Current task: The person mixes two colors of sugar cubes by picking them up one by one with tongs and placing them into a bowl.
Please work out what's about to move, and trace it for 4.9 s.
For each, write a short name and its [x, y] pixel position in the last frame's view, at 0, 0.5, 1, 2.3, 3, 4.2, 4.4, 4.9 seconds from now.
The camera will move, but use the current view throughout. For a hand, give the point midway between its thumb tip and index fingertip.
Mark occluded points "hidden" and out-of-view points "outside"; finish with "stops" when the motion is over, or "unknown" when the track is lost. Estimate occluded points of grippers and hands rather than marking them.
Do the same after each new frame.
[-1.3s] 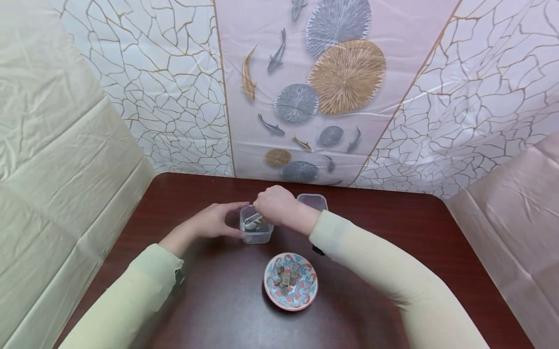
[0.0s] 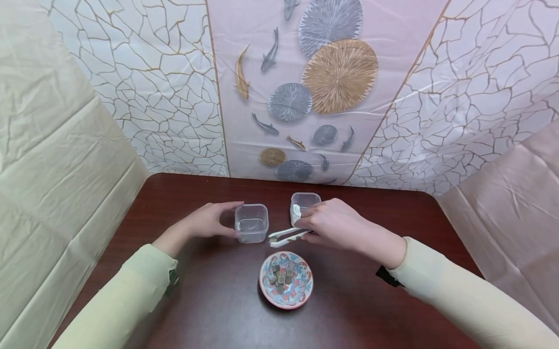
white-tipped metal tongs: [292, 235] [302, 258] [304, 264] [263, 214] [254, 218] [252, 218] stops
brown sugar cube: [272, 239] [282, 266] [278, 272] hidden hidden hidden hidden hidden
right hand: [310, 233] [322, 255] [325, 261] [276, 211] [268, 217] [263, 216] [262, 214] [265, 210]

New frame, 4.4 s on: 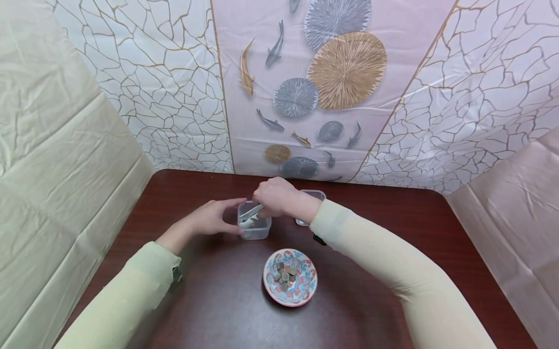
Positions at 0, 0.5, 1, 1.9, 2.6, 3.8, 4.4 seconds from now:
white-tipped metal tongs: [255, 213] [255, 211] [253, 214] [269, 210] [305, 241] [302, 240] [272, 210]
brown sugar cube: hidden hidden [244, 222] [252, 217] [285, 249] hidden hidden
right hand: [266, 212] [269, 207] [265, 210] [284, 211] [325, 239] [317, 240] [286, 210]

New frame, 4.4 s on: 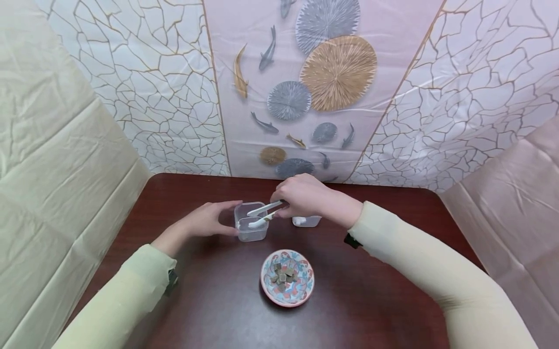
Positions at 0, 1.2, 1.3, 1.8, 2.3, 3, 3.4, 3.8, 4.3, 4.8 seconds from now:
white-tipped metal tongs: [268, 211] [254, 219] [254, 218] [254, 213] [252, 217] [263, 208] [283, 218] [301, 246] [305, 254] [311, 248]
brown sugar cube: hidden hidden hidden hidden [240, 227] [247, 216] [264, 226] [283, 255] [287, 265] hidden
right hand: [282, 211] [268, 216] [267, 215] [269, 210] [265, 214] [277, 208] [298, 219] [318, 243] [324, 252] [328, 245]

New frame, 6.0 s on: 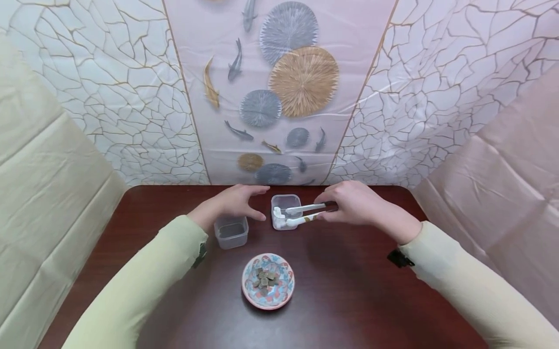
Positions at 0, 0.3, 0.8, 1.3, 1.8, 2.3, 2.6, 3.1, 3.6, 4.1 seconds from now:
white-tipped metal tongs: [310, 212] [305, 205] [298, 201] [293, 203] [289, 202] [288, 203] [288, 204] [296, 199] [302, 218] [298, 251]
white sugar cube: hidden hidden hidden hidden [276, 209] [276, 210] [277, 210] [282, 204] [284, 225] [280, 261]
left hand: [273, 201] [279, 202] [283, 204] stops
right hand: [323, 211] [319, 202] [312, 201] [306, 201] [301, 201] [300, 201] [301, 201] [309, 198] [315, 217] [310, 247]

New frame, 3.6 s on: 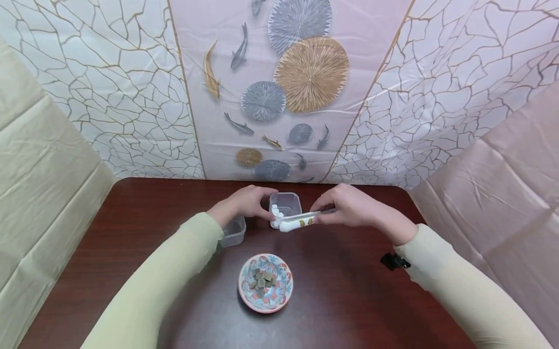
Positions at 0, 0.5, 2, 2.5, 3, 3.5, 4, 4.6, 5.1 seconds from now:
white-tipped metal tongs: [304, 219] [299, 253] [296, 203] [291, 207] [292, 203] [299, 202] [300, 247] [296, 271] [295, 263]
white sugar cube: [284, 225] [279, 262] [276, 276] stops
white sugar cube: hidden hidden hidden [280, 215] [280, 210] [283, 208] [281, 256] [278, 283] [269, 296]
right hand: [318, 218] [312, 249] [309, 202] [306, 205] [306, 201] [315, 200] [316, 243] [316, 266] [313, 257]

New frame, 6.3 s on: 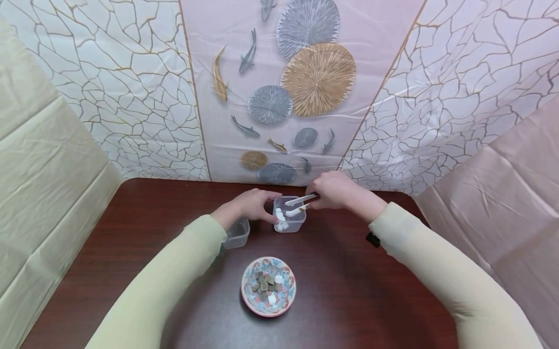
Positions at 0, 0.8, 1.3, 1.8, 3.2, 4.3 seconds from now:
white-tipped metal tongs: [303, 204] [296, 208] [295, 210] [293, 211] [306, 221] [294, 267]
white sugar cube: hidden hidden [281, 218] [283, 219] [287, 228] hidden
right hand: [317, 203] [310, 208] [309, 209] [307, 210] [324, 220] [314, 260]

